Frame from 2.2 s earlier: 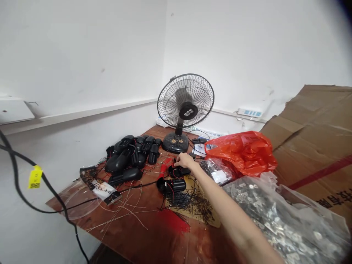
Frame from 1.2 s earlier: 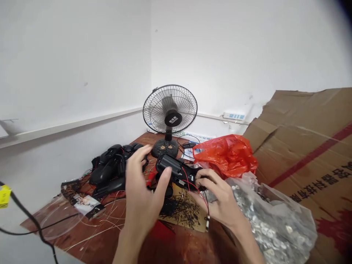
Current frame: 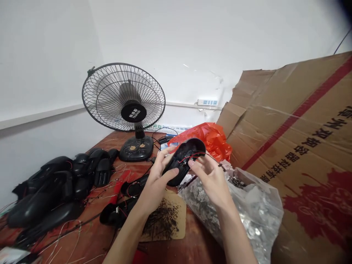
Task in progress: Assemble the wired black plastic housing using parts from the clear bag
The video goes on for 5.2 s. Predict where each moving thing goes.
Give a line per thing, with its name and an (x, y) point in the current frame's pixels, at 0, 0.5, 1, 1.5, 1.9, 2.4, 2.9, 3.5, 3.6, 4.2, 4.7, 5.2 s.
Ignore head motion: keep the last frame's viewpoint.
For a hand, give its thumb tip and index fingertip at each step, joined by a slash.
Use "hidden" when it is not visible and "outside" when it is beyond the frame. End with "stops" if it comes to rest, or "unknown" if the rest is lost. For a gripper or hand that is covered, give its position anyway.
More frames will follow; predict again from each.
black plastic housing with red and black wires: (183, 161) (185, 165) (185, 165) (184, 165) (186, 165) (185, 165) (183, 165) (184, 167) (184, 168) (181, 165) (182, 165) (189, 163)
left hand: (179, 166)/(177, 148) (180, 168)/(182, 149) (179, 172)/(181, 150) (178, 172)/(179, 149) (180, 178)/(180, 152) (179, 177)/(179, 152) (179, 174)/(179, 152) (180, 178)/(177, 153) (180, 178)/(177, 154) (181, 171)/(180, 152) (182, 172)/(181, 150) (179, 167)/(178, 146)
right hand: (190, 161)/(188, 152) (193, 164)/(189, 161) (192, 165)/(188, 164) (186, 172)/(186, 152) (187, 175)/(191, 150) (185, 177)/(190, 149) (184, 175)/(186, 155) (182, 183)/(184, 161) (182, 182)/(184, 160) (180, 177)/(182, 160) (180, 173)/(186, 168) (182, 172)/(183, 156)

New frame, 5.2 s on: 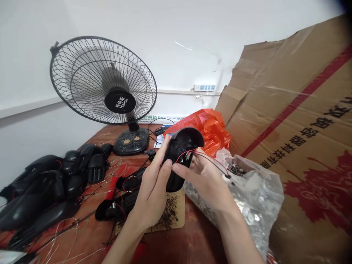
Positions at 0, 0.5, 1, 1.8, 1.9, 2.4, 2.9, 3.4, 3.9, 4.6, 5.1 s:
black plastic housing with red and black wires: (181, 155) (172, 155) (174, 153) (179, 160) (179, 160) (178, 161) (178, 161) (180, 164) (179, 163) stops
left hand: (170, 161)/(168, 137) (158, 167)/(155, 141) (162, 170)/(159, 142) (174, 164)/(171, 141) (175, 163)/(173, 141) (177, 161)/(177, 141) (177, 162)/(177, 142) (180, 165)/(181, 144) (179, 164)/(181, 144) (179, 166)/(180, 143) (177, 165)/(179, 146)
right hand: (174, 167)/(175, 148) (165, 172)/(181, 138) unknown

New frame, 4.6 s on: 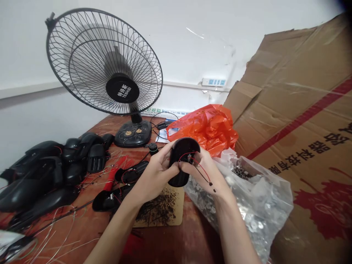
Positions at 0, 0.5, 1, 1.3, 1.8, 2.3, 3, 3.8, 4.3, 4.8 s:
black plastic housing with red and black wires: (183, 161) (180, 161) (179, 160) (182, 161) (185, 161) (184, 161) (179, 160) (177, 161) (174, 161) (168, 158)
left hand: (181, 164)/(185, 139) (179, 163)/(183, 142) (185, 162)/(184, 145) (186, 166)/(185, 143) (183, 175)/(185, 144) (181, 175)/(181, 144) (179, 164)/(184, 141) (179, 159)/(182, 146) (180, 157)/(177, 147) (177, 165)/(177, 143)
right hand: (177, 163)/(179, 156) (179, 166)/(177, 150) (182, 164)/(176, 148) (182, 166)/(177, 148) (184, 173)/(181, 152) (184, 172)/(179, 149) (177, 163)/(176, 154) (184, 159)/(177, 152) (183, 157)/(174, 147) (175, 159)/(174, 134)

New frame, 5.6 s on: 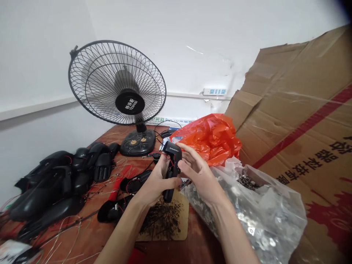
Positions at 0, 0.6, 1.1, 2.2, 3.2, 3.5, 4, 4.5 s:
black plastic housing with red and black wires: (172, 168) (171, 167) (174, 173) (174, 167) (198, 167) (187, 179) (184, 180) (181, 178)
left hand: (186, 178)/(177, 146) (181, 178)/(182, 154) (169, 167)/(188, 159) (166, 162)/(176, 155) (211, 207)/(224, 201) (196, 174)/(188, 151) (198, 179)/(193, 157) (189, 166)/(191, 164)
right hand: (179, 163)/(177, 144) (180, 167)/(179, 145) (182, 164)/(180, 151) (189, 159)/(183, 155) (207, 149)/(204, 142) (191, 159)/(184, 151) (193, 158)/(188, 148) (235, 143)/(225, 146)

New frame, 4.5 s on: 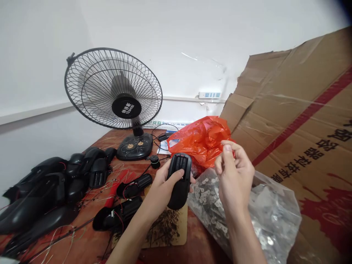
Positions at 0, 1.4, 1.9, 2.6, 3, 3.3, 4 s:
black plastic housing with red and black wires: (178, 180) (179, 184) (181, 186) (185, 187) (187, 188) (190, 192) (172, 179)
small metal battery contact: hidden hidden hidden hidden (237, 169) (215, 177) (180, 171)
left hand: (186, 168)/(188, 166) (188, 171)/(189, 168) (189, 172)/(191, 169) (195, 174)/(195, 169) (196, 175)/(198, 172) (196, 174)/(199, 172) (179, 163)/(180, 162)
right hand: (229, 144)/(220, 147) (236, 177)/(238, 184) (242, 169)/(243, 176) (243, 173)/(241, 178) (240, 170)/(243, 177) (221, 182)/(218, 178) (188, 177)/(182, 172)

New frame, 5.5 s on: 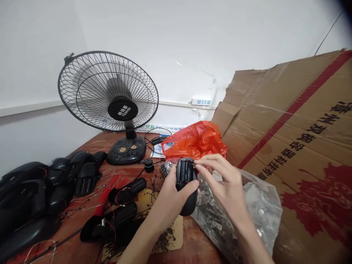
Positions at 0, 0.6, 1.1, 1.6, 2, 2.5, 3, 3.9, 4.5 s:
black plastic housing with red and black wires: (186, 186) (190, 190) (189, 191) (188, 192) (188, 195) (186, 195) (186, 194) (187, 191) (187, 191)
left hand: (199, 177)/(193, 166) (200, 184)/(199, 169) (199, 184)/(197, 168) (198, 183)/(195, 171) (192, 178)/(192, 171) (184, 166)/(184, 167) (184, 166)/(186, 168) (182, 165)/(191, 169) (183, 169)/(193, 167)
right hand: (200, 168)/(196, 165) (198, 168)/(197, 167) (196, 168)/(194, 168) (195, 168)/(192, 169) (195, 170)/(192, 171) (194, 168)/(193, 159) (193, 169)/(185, 177) (192, 170)/(182, 159) (193, 173)/(185, 161)

